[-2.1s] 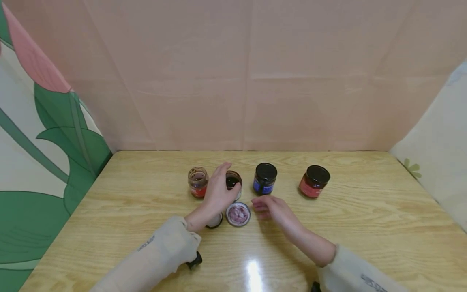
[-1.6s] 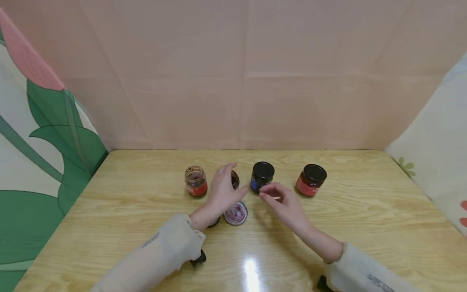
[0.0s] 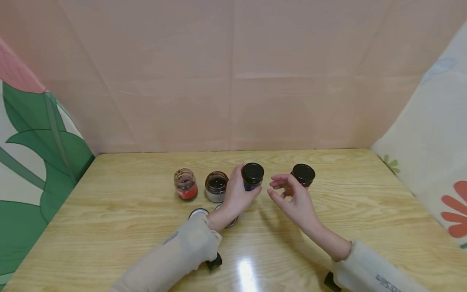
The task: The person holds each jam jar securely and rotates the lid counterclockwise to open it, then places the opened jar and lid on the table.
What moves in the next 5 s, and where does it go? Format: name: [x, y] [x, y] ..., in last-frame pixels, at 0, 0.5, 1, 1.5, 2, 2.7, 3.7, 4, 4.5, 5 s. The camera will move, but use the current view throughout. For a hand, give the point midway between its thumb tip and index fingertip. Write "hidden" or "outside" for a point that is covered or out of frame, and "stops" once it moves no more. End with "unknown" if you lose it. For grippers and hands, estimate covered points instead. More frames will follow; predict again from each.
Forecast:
blue-labeled jam jar: [252, 181] [252, 180] [252, 183] [254, 185] [253, 186] [252, 190] [253, 193] [252, 194] [252, 195] [253, 200]
black jar lid with white inside: [252, 171] [252, 171] [252, 174] [256, 175] [259, 175] [258, 180] [260, 183] [258, 183] [257, 185] [257, 189]
left hand: [261, 175] [262, 179] [261, 183] [266, 187] [267, 186] [266, 192] [268, 198] [267, 198] [267, 200] [270, 206]
right hand: [280, 185] [282, 187] [279, 187] [278, 186] [273, 182] [260, 179] [260, 182] [258, 182] [258, 184] [257, 189]

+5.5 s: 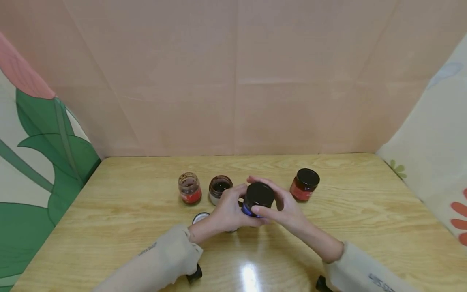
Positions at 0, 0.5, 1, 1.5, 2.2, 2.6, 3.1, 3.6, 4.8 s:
black jar lid with white inside: [260, 194] [259, 187] [259, 186] [258, 187] [259, 190] [259, 188] [261, 189] [261, 186] [278, 183]
left hand: [273, 210] [269, 204] [269, 204] [268, 203] [269, 205] [268, 205] [270, 206] [269, 203] [268, 201]
right hand: [261, 193] [267, 186] [264, 186] [263, 187] [263, 188] [265, 186] [265, 189] [264, 186] [289, 178]

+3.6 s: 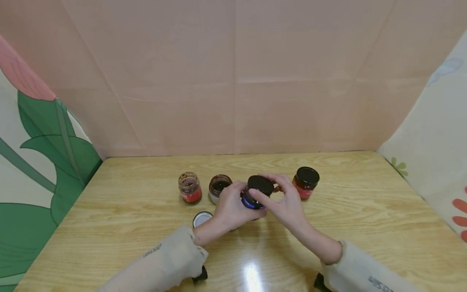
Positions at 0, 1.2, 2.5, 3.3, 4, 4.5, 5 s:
blue-labeled jam jar: [254, 197] [253, 195] [255, 183] stops
black jar lid with white inside: [260, 185] [278, 181] [284, 199] [269, 209] [264, 213] [261, 213] [259, 211]
left hand: [269, 202] [268, 199] [270, 184] [268, 183] [267, 183] [263, 177] [265, 176]
right hand: [264, 184] [289, 176] [299, 194] [283, 204] [280, 210] stops

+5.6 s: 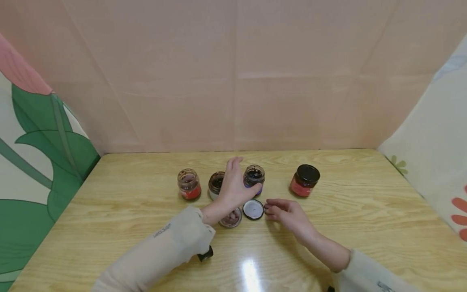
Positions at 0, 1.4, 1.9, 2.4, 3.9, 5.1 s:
left hand: [260, 169] [290, 168] [303, 171] [308, 176] [317, 183] [315, 187]
right hand: [277, 205] [314, 180] [324, 176] [326, 176] [329, 175] [322, 175]

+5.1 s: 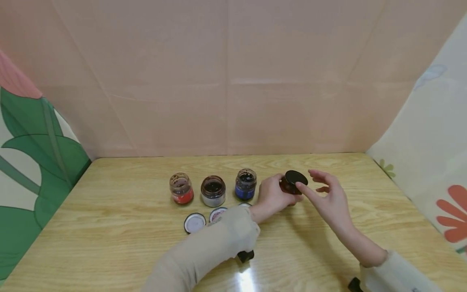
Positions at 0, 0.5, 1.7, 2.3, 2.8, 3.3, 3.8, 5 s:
red-labeled jar of dark red jam: [290, 187] [288, 191] [282, 195] [282, 198] [283, 200] [279, 197] stops
black jar lid with white inside: [296, 178] [297, 184] [291, 187] [291, 189] [290, 193] [287, 189] stops
left hand: [306, 189] [303, 194] [298, 199] [301, 205] [297, 206] [295, 201] stops
right hand: [312, 178] [302, 183] [291, 184] [289, 188] [288, 190] [296, 189] [295, 190] [296, 186]

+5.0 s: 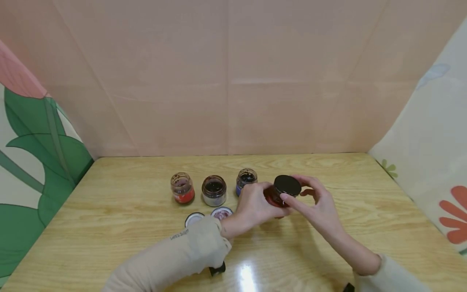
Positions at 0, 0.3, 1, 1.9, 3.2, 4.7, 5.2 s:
red-labeled jar of dark red jam: [278, 195] [278, 195] [279, 195] [281, 189] [282, 186] [278, 184] [277, 186]
black jar lid with white inside: [287, 186] [291, 183] [307, 182] [312, 186] [300, 213] [284, 212] [283, 212]
left hand: [293, 202] [292, 201] [292, 200] [295, 194] [294, 187] [289, 175] [285, 159]
right hand: [296, 186] [300, 183] [320, 179] [326, 184] [314, 213] [297, 213] [296, 212]

